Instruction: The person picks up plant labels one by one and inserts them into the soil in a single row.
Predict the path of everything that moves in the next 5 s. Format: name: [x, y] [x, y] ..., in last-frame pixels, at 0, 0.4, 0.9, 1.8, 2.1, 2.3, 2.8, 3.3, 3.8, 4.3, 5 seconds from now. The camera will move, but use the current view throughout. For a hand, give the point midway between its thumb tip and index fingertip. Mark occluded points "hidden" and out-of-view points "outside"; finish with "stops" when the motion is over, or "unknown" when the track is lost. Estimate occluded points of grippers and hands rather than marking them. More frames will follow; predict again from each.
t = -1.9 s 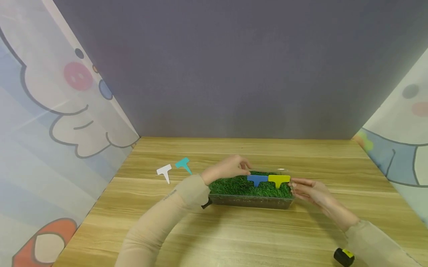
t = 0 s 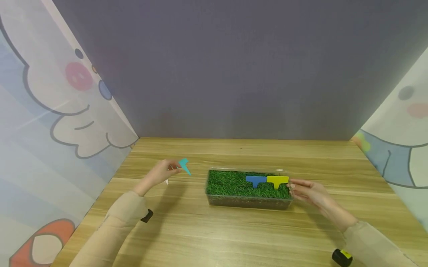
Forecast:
white plant label: [167, 182] [167, 182] [167, 182] [165, 171] [165, 171] [164, 171] [164, 170] [165, 170] [165, 168] stops
left hand: [177, 172] [168, 172] [162, 172] [161, 174] [161, 174] [161, 174] [160, 176] [160, 175] [159, 170] [158, 165] [161, 167]

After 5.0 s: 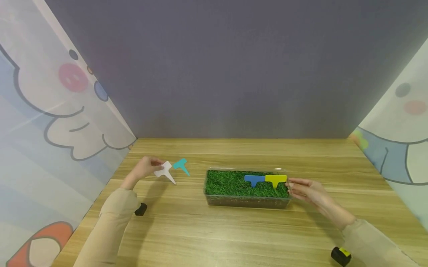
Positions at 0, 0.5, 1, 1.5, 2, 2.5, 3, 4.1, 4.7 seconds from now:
white plant label: [165, 171] [173, 165] [187, 160] [198, 159] [212, 161] [224, 166] [231, 169] [235, 175] [235, 179]
left hand: [159, 167] [168, 162] [183, 157] [196, 156] [211, 158] [225, 162] [232, 167] [238, 174] [238, 179]

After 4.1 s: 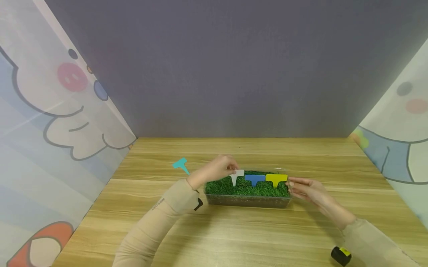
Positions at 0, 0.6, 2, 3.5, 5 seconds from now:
left hand: [238, 174] [239, 178] [237, 176] [191, 166] [180, 163]

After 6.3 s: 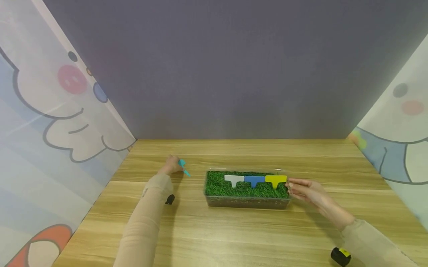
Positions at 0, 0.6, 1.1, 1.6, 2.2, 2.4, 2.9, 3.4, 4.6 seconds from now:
teal plant label: [183, 165] [180, 165] [178, 164] [179, 160] [183, 156] [186, 155] [194, 156] [202, 161] [214, 174]
left hand: [179, 171] [178, 168] [171, 161] [172, 157] [179, 152] [182, 151] [191, 151] [200, 157] [215, 171]

